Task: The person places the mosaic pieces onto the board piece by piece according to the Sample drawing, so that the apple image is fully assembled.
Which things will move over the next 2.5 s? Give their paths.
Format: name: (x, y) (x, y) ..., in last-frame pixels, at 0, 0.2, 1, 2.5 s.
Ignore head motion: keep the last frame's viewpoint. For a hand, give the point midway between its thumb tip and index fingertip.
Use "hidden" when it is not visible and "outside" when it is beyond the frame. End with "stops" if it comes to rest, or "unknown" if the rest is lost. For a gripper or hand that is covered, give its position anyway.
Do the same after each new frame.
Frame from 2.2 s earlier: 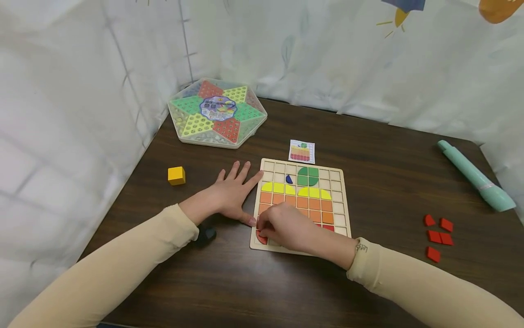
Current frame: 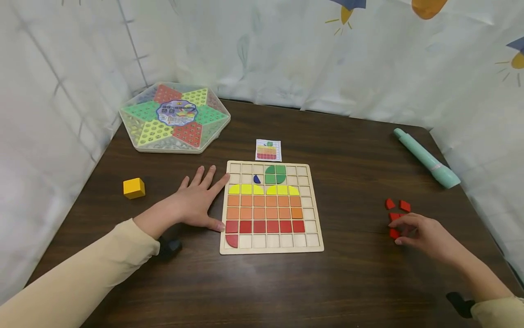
red square mosaic tile: (395, 234) (395, 234) (306, 225) (241, 243)
right hand: (389, 239) (389, 240) (306, 228) (238, 246)

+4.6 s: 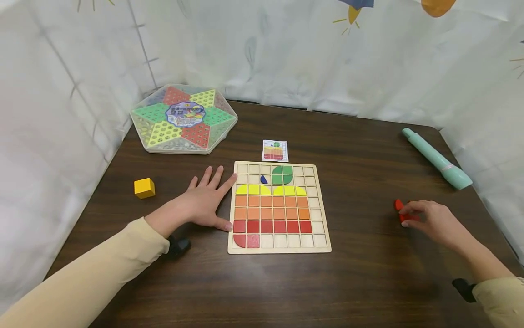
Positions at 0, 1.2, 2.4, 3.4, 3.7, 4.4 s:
red square mosaic tile: (405, 218) (307, 225) (266, 241) stops
right hand: (397, 224) (305, 227) (260, 244) (320, 219) (374, 211) (412, 224)

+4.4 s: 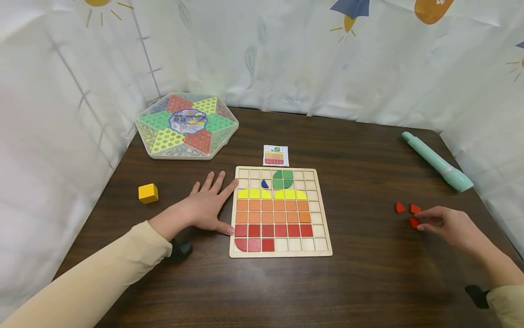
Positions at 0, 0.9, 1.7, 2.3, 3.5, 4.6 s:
red square mosaic tile: (414, 223) (418, 224) (331, 223) (283, 245) stops
right hand: (413, 226) (416, 229) (330, 228) (279, 249) (295, 236) (413, 211)

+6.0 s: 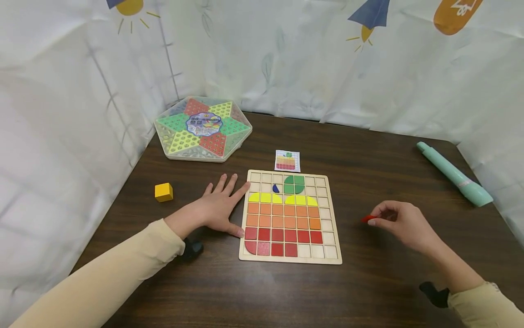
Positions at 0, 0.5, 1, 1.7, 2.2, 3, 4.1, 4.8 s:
red square mosaic tile: (369, 219) (321, 240) (306, 250) stops
red quarter-circle mosaic tile: (413, 219) (413, 219) (413, 219) (413, 219) (413, 219) (415, 221) (405, 215) (342, 227)
right hand: (366, 224) (320, 244) (304, 252) (300, 253) (349, 225) (407, 226) (396, 218) (337, 228)

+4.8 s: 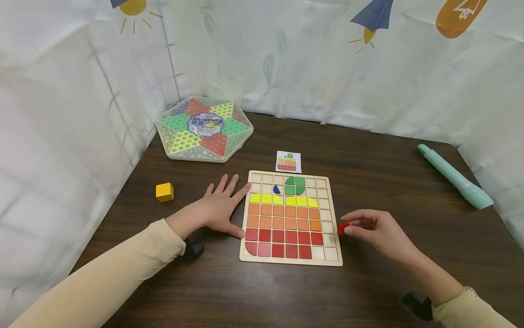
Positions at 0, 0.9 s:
red quarter-circle mosaic tile: (343, 229) (317, 251)
right hand: (338, 229) (314, 254)

